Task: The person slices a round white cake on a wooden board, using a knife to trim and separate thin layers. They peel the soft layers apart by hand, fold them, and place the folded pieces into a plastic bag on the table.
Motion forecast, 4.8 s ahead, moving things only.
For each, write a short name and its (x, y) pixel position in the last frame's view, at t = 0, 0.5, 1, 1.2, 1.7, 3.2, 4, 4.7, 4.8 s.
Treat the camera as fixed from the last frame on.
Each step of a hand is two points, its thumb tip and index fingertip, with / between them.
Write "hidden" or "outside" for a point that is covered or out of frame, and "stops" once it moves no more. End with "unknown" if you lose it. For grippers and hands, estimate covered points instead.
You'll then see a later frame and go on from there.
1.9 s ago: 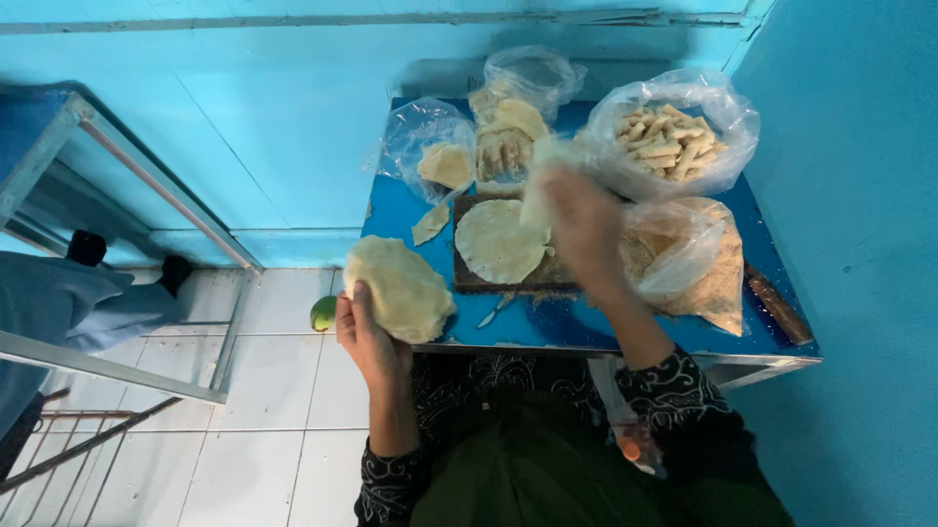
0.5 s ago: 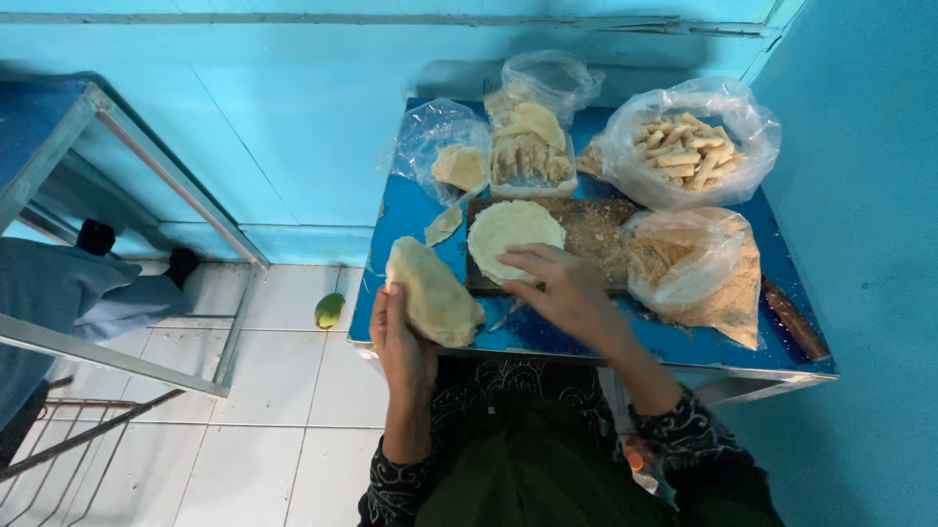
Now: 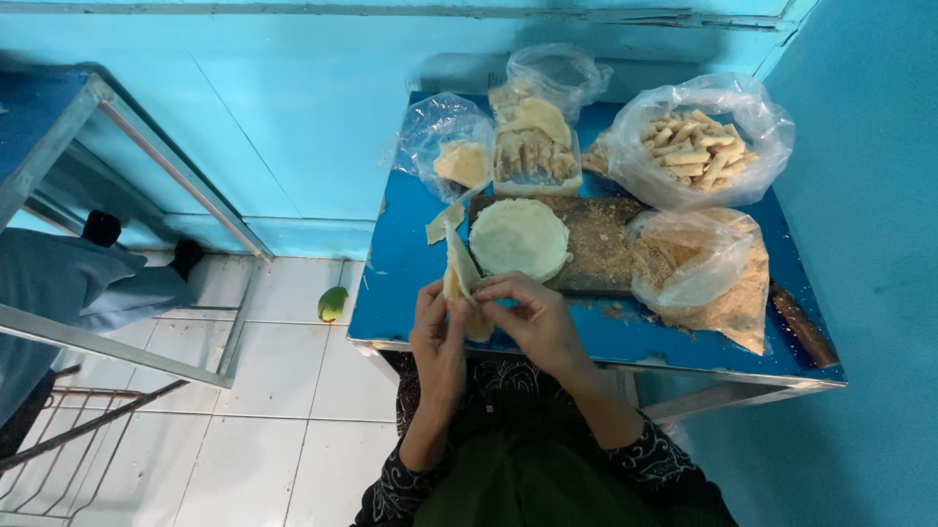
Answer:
stack of thin round wrappers: (465, 281) (465, 282) (455, 287) (459, 287) (422, 281) (422, 281) (422, 281) (418, 272) (413, 255)
thin round white wrapper: hidden hidden (490, 279) (507, 279) (640, 249) (524, 232) stops
left hand: (461, 302)/(467, 286) (450, 296)/(462, 287) (440, 286)/(449, 281) (437, 286)/(446, 282) (415, 276)/(387, 249) (494, 217)/(493, 194) (494, 221)/(491, 197) (334, 270)/(324, 256) (346, 281)/(340, 270)
right hand: (486, 308)/(481, 296) (488, 299)/(481, 290) (518, 268)/(506, 264) (505, 280)/(502, 252) (624, 244)/(644, 223) (530, 210)/(541, 178) (542, 219)/(540, 189) (425, 304)/(423, 294) (430, 277)/(429, 271)

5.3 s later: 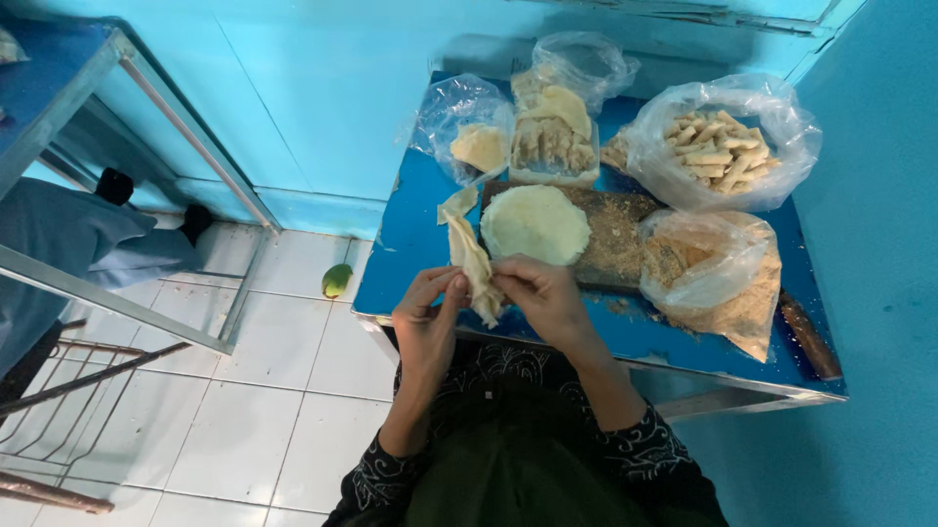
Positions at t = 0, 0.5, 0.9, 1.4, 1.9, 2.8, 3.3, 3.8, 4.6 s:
stack of thin round wrappers: (472, 266) (475, 274) (474, 275) (449, 271) (398, 259) (414, 269) (415, 272) (430, 264) (460, 269)
thin round white wrapper: hidden hidden hidden (499, 266) (554, 250) (533, 226) stops
left hand: (462, 280)/(466, 270) (465, 281)/(475, 278) (461, 283)/(466, 266) (448, 260)/(452, 248) (372, 251)/(375, 236) (390, 256)/(398, 247) (391, 258)/(400, 248) (382, 266)/(416, 244) (461, 284)/(458, 263)
right hand: (496, 278)/(486, 272) (510, 269)/(503, 271) (508, 267)/(507, 261) (515, 259)/(523, 233) (596, 237)/(575, 223) (546, 258)/(539, 246) (521, 255)/(528, 254) (492, 286)/(496, 256) (537, 251)/(516, 239)

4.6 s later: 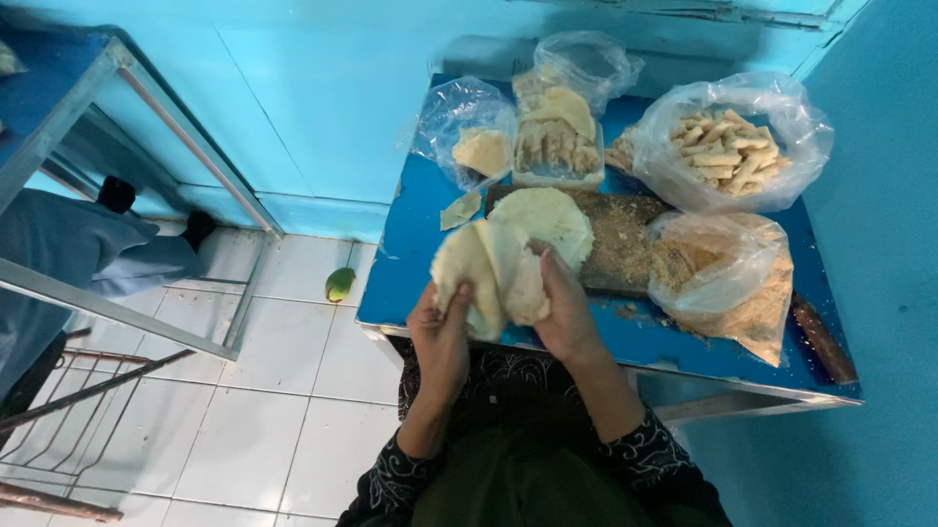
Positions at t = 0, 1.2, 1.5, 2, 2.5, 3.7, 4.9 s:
stack of thin round wrappers: (465, 275) (426, 287) (443, 286) (481, 270) (480, 279) (456, 277) (397, 281)
thin round white wrapper: (517, 272) (537, 233) (539, 230) (539, 230) (539, 230) (539, 230) hidden
thin round white wrapper: hidden hidden hidden hidden hidden (509, 273) (534, 226)
left hand: (466, 289)/(462, 268) (403, 284)/(410, 270) (404, 288)/(430, 271) (462, 296)/(454, 261) (489, 305)/(489, 295) (457, 277)/(465, 266) (365, 280)/(372, 260)
right hand: (542, 255)/(521, 243) (557, 262)/(549, 255) (540, 273)/(537, 254) (505, 296)/(503, 289) (508, 293)/(515, 266) (545, 269)/(534, 259) (540, 251)/(529, 239)

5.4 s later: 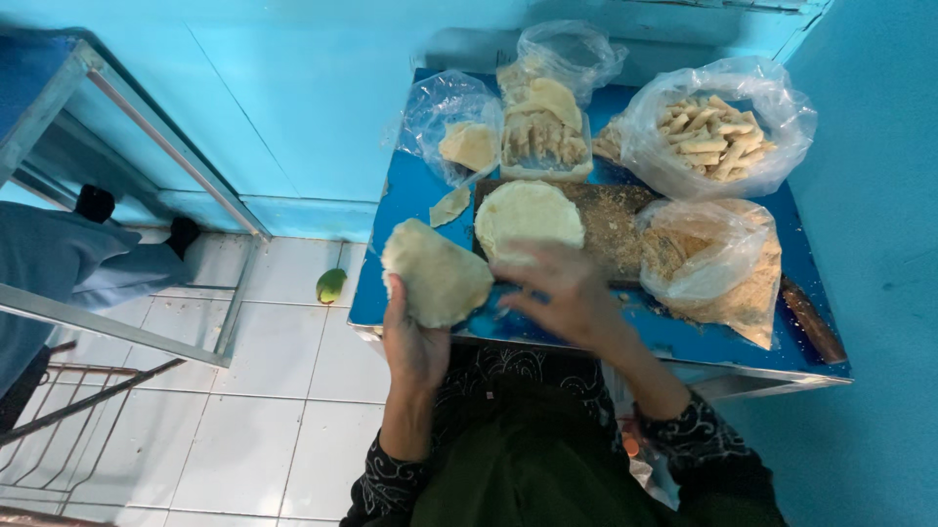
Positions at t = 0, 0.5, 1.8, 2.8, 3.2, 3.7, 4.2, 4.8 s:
stack of thin round wrappers: (435, 274) (451, 268) (486, 276) (484, 303) (492, 297) (471, 271) (477, 254) (498, 237)
left hand: (387, 279)/(416, 253) (394, 274)/(450, 249) (481, 294)/(476, 280) (461, 295)/(467, 295) (480, 306)/(485, 301) (449, 274)/(456, 274) (452, 267)/(452, 266) (422, 241)/(433, 234)
right hand: (505, 307)/(497, 272) (466, 314)/(470, 301) (494, 286)/(486, 285) (510, 288)/(501, 293) (499, 289)/(498, 294) (492, 275)/(491, 279) (481, 245)/(480, 234) (520, 223)/(522, 201)

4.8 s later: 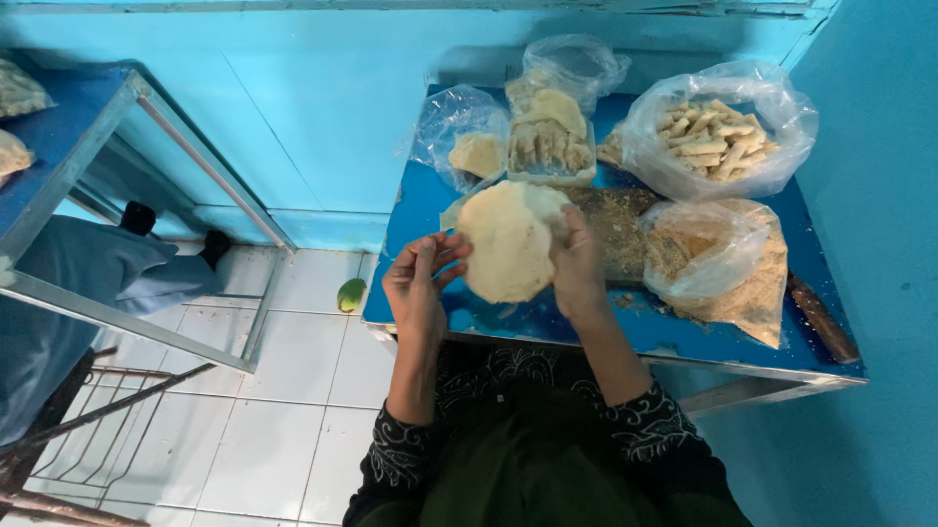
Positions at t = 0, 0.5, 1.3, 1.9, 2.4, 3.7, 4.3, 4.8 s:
stack of thin round wrappers: (507, 242) (457, 229) (390, 246) (445, 235) (525, 184) (537, 228) stops
thin round white wrapper: hidden (520, 219) (522, 192) (532, 230) (532, 230) hidden hidden hidden
wooden-handled knife: (816, 313) (816, 313) (816, 313) (816, 313) (816, 313) (816, 313) (799, 302) (916, 271)
left hand: (434, 246)/(445, 240) (432, 230)/(456, 223) (349, 247)/(366, 228) (403, 218)/(435, 206) (496, 167)/(501, 167) (506, 217)/(505, 186) (530, 292)/(549, 243) (544, 298)/(561, 249)
right hand: (528, 227)/(530, 206) (537, 216)/(534, 212) (549, 187)/(558, 160) (530, 202)/(535, 171) (556, 169)/(558, 161) (547, 200)/(564, 168) (798, 311)/(819, 299) (903, 348)/(902, 319)

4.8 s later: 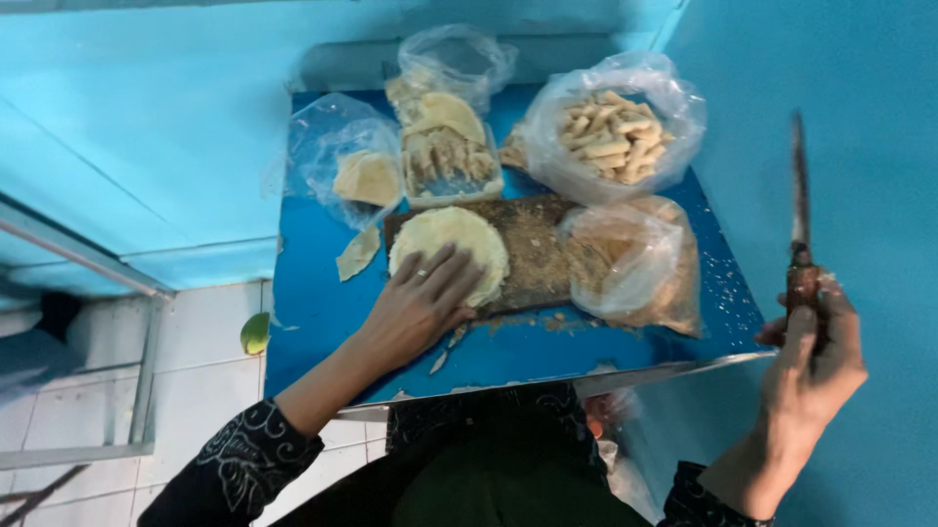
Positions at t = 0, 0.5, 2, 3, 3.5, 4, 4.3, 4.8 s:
wooden-handled knife: (802, 242) (478, 267) (483, 284) (467, 283) (464, 280) (461, 272) stops
left hand: (472, 318)/(479, 264) (422, 267)/(396, 248) (432, 293)/(419, 244) (409, 301)/(452, 242) (409, 292)/(453, 238) stops
right hand: (799, 313)/(795, 285) (520, 327)/(511, 284) (515, 329)/(513, 291) (494, 338)/(487, 291) (486, 323)/(479, 283) (487, 320)/(476, 277) stops

